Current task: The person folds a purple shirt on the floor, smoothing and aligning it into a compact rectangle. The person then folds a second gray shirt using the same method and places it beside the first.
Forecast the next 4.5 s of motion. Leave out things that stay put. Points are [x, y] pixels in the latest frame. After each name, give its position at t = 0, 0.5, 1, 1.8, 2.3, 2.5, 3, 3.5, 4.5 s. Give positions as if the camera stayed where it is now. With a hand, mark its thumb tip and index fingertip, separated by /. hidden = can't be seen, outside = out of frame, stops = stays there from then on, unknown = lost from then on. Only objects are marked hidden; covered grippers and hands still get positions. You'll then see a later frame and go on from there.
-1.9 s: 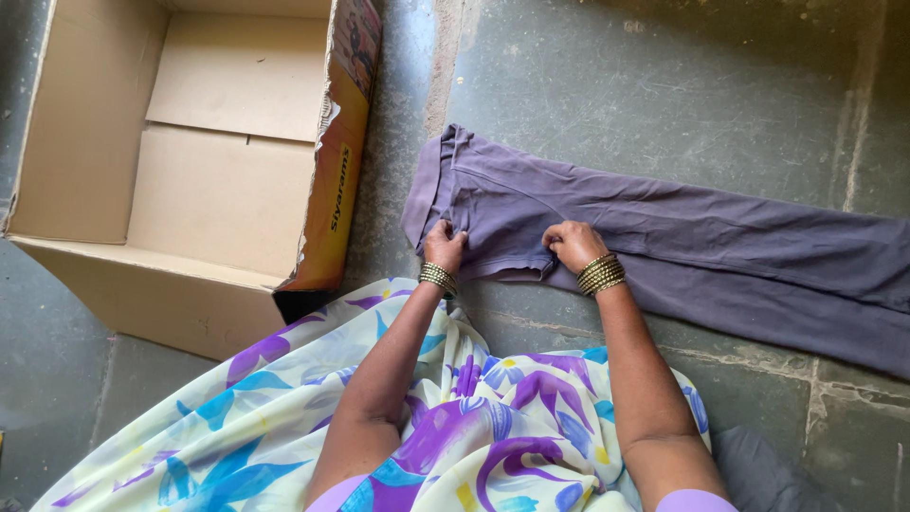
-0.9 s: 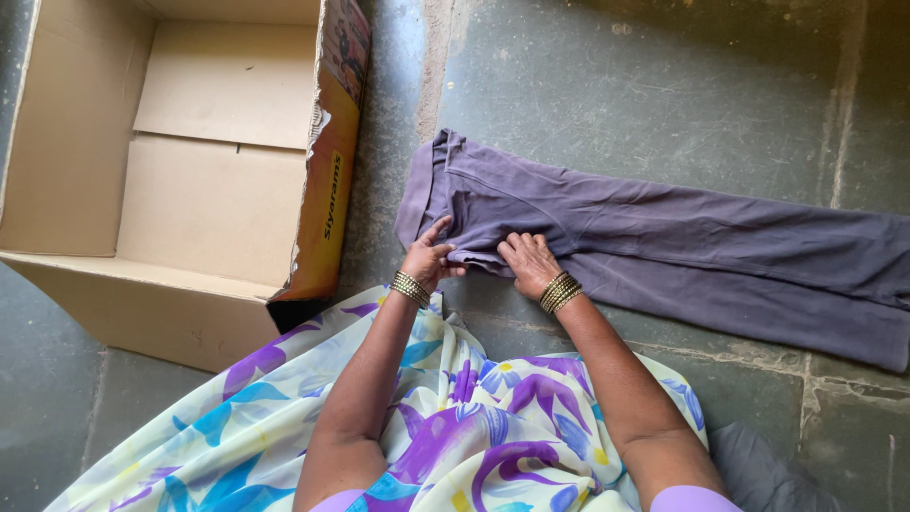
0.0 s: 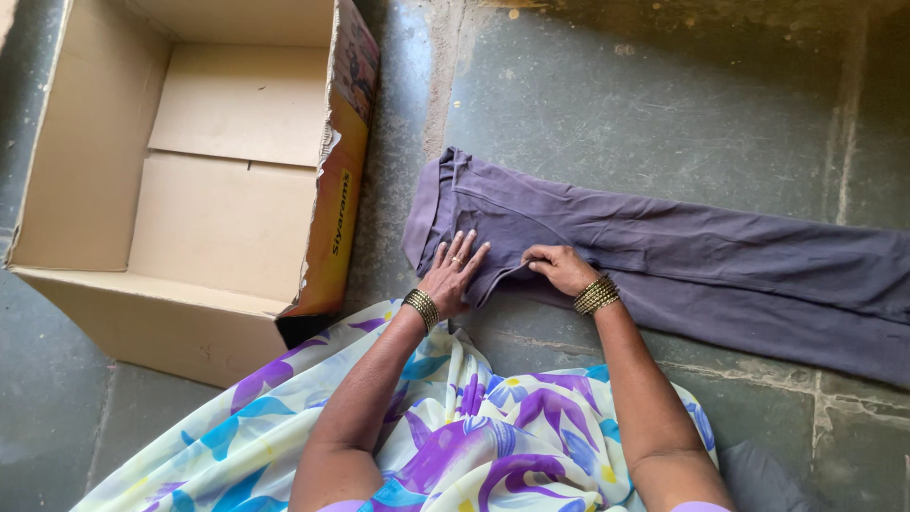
purple polo shirt: [660, 267] [655, 267] [663, 263] [636, 265] [647, 256] [641, 258] [633, 257] [639, 259] [555, 238]
left hand: [463, 306]/[484, 246] [454, 247]/[451, 239] [507, 255]/[509, 219] [520, 265]/[530, 234] [521, 264]/[531, 231] [518, 263]/[527, 229] [520, 266]/[527, 230] [499, 297]/[509, 255] [523, 231]/[521, 222]
right hand: [530, 266]/[524, 261] [535, 253]/[535, 233] [538, 252]/[529, 237] [805, 277]/[825, 275] [789, 231]/[835, 218] [689, 227]/[727, 203] [900, 302]/outside [851, 305]/[887, 316] [495, 345]/[501, 342]

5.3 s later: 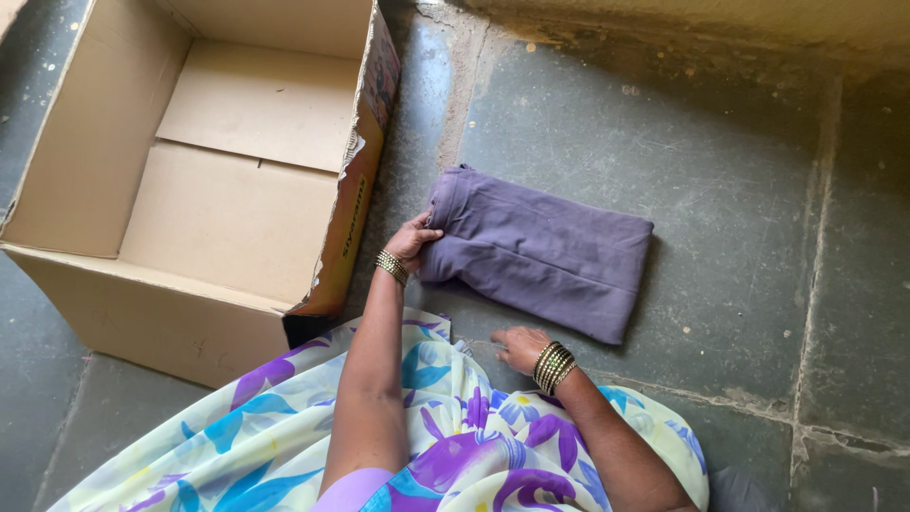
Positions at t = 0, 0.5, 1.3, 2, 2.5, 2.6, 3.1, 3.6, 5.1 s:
purple polo shirt: [537, 253] [530, 249] [527, 239] [531, 236] [531, 240] [530, 238] [542, 247] [583, 285] [521, 254]
left hand: [441, 234]/[446, 209] [439, 243]/[433, 220] [463, 239]/[459, 206] [507, 238]/[502, 209] [504, 218]/[478, 179] [503, 218]/[477, 179] [521, 259]/[518, 221] [553, 292]/[554, 251] [470, 289]/[477, 254]
right hand: [498, 356]/[494, 339] [507, 338]/[509, 322] [623, 248]/[629, 236] [585, 220]/[596, 212] [583, 245]/[614, 221] [583, 243]/[613, 220] [624, 267]/[629, 255] [651, 293]/[660, 259] [571, 213]/[583, 214]

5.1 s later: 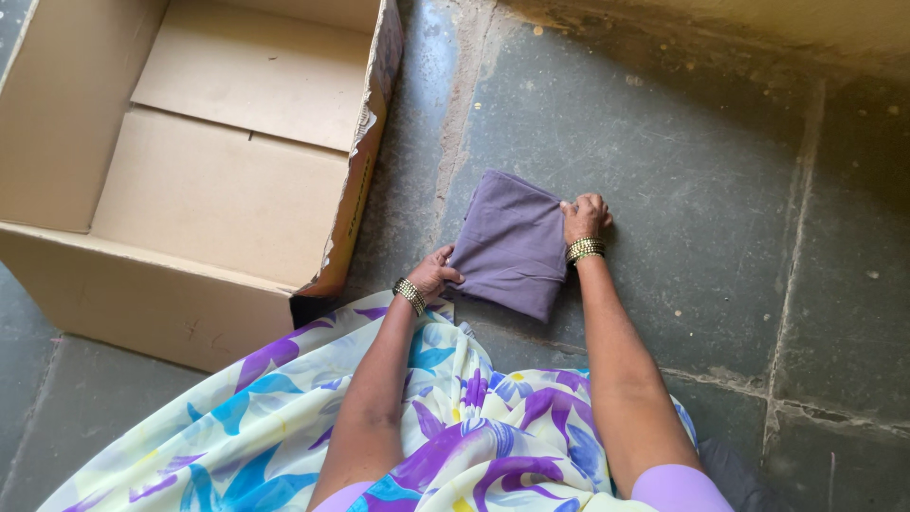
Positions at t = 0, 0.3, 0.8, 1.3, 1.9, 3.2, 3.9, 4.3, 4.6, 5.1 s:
purple polo shirt: [512, 245] [513, 243] [515, 248] [516, 253] [498, 246] [544, 273] stops
left hand: [461, 281]/[468, 244] [464, 276]/[469, 252] [463, 288]/[451, 270] [452, 263]/[442, 246] [472, 242]/[484, 225] [476, 248]/[484, 253] [498, 241]/[493, 234] [519, 273]/[527, 255] [519, 277]/[528, 262] [477, 237]/[484, 215]
right hand: [561, 205]/[573, 206] [507, 227]/[516, 202] [491, 252]/[497, 213] [550, 266]/[555, 256] [472, 266]/[501, 234] [644, 278]/[642, 290] [607, 256]/[612, 241] [556, 236]/[563, 208] [539, 217]/[544, 210] [607, 242]/[609, 239]

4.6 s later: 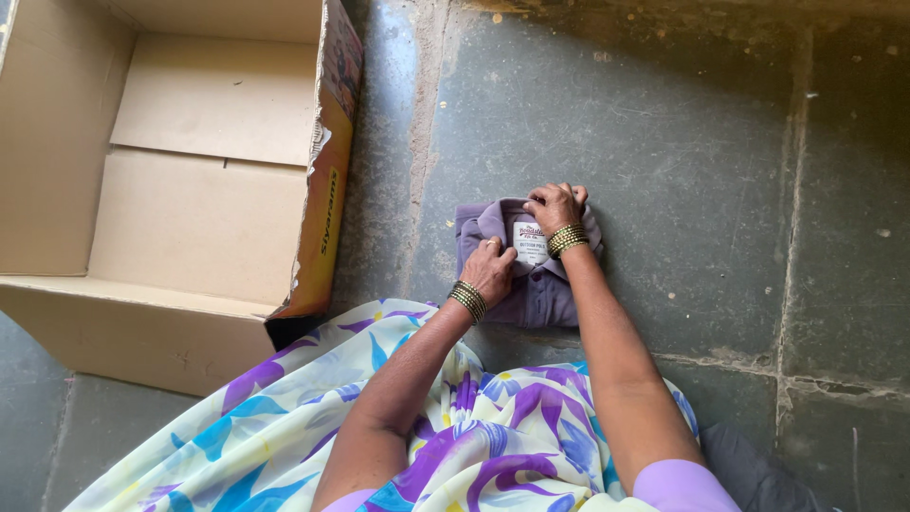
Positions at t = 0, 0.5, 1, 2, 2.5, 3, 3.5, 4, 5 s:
purple polo shirt: [528, 265] [532, 267] [528, 269] [528, 276] [523, 174] [506, 72] [506, 67] [511, 60] [497, 66]
left hand: [506, 269]/[513, 254] [463, 235]/[467, 211] [463, 229]/[453, 210] [489, 279]/[478, 282] [472, 192]/[473, 169] [429, 131]/[419, 108] [448, 130]/[438, 83] [461, 112]/[442, 94] [439, 129]/[429, 117]
right hand: [524, 207]/[530, 199] [593, 225]/[595, 221] [596, 243]/[600, 236] [565, 287]/[566, 271] [559, 196]/[569, 162] [575, 75]/[607, 35] [536, 150]/[529, 128] [541, 150]/[545, 126] [496, 154]/[481, 107]

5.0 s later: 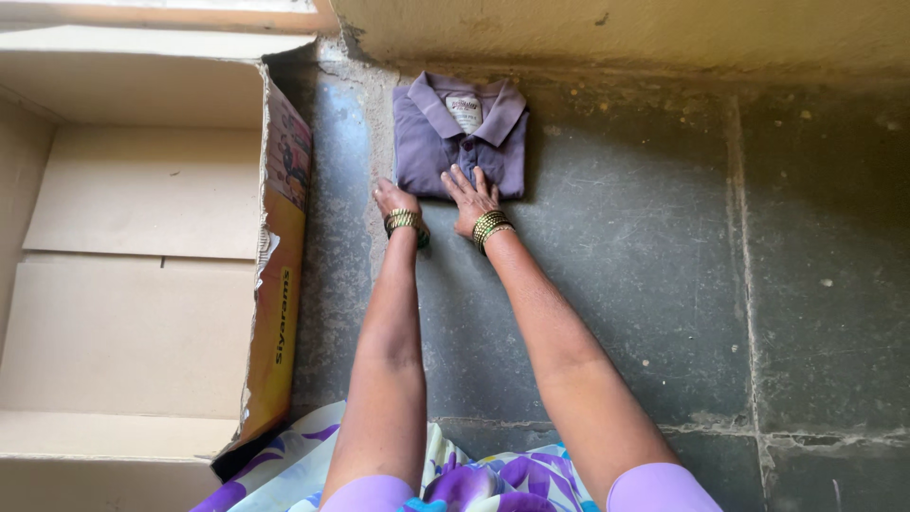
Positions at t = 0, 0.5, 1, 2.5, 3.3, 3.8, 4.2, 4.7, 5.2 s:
purple polo shirt: [459, 139] [487, 195] stops
gray printed shirt: outside outside outside [527, 425] [526, 474] outside outside [516, 419] [515, 372]
left hand: [399, 193]/[387, 181] [406, 333]/[407, 323] [473, 365]/[475, 358] [454, 370]/[456, 367] [478, 400]/[479, 400] [487, 403]/[489, 390] [512, 480]/[510, 407] [394, 356]/[393, 351] [423, 372]/[407, 358]
right hand: [462, 221]/[443, 175] [649, 392]/[656, 361] outside [652, 429]/[678, 427] [544, 465]/[551, 419] [702, 457]/[674, 439] outside [637, 384]/[659, 372] [590, 367]/[588, 361]

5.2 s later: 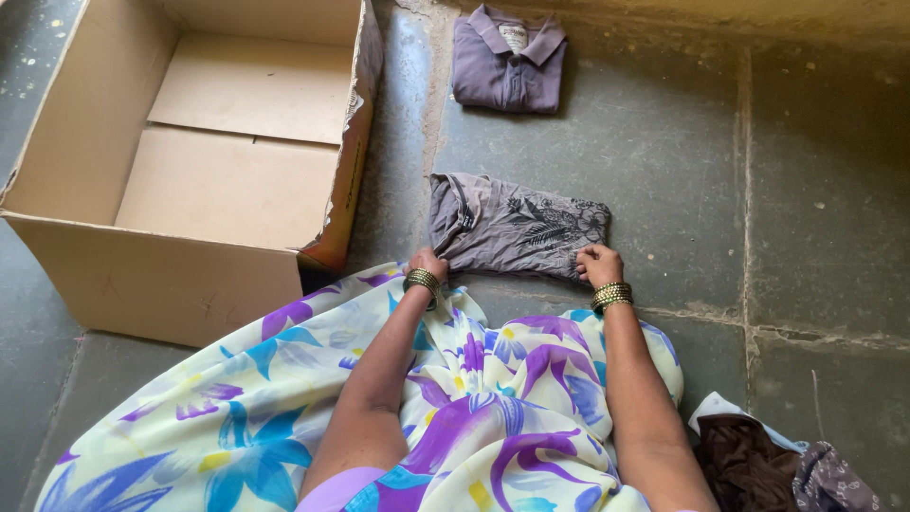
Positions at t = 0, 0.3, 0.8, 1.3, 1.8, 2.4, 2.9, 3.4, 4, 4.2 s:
gray printed shirt: [519, 230] [519, 231] [527, 244] [525, 247] [547, 246] [562, 244] [565, 238] [560, 239] [520, 227] [525, 233]
left hand: [444, 262]/[432, 254] [456, 227]/[437, 209] [498, 226]/[504, 208] [457, 227]/[465, 190] [336, 171]/[327, 146] [449, 228]/[441, 221] [448, 253]/[426, 226] [437, 231]/[434, 228] [434, 236]/[419, 219] [474, 289]/[480, 256]
right hand: [578, 253]/[576, 251] [572, 249]/[577, 248] [531, 264]/[543, 241] [617, 244]/[613, 235] [737, 240]/[749, 229] [533, 270]/[543, 253] [521, 289]/[517, 284] [571, 262]/[585, 236] [588, 232]/[587, 206] [567, 241]/[564, 227]

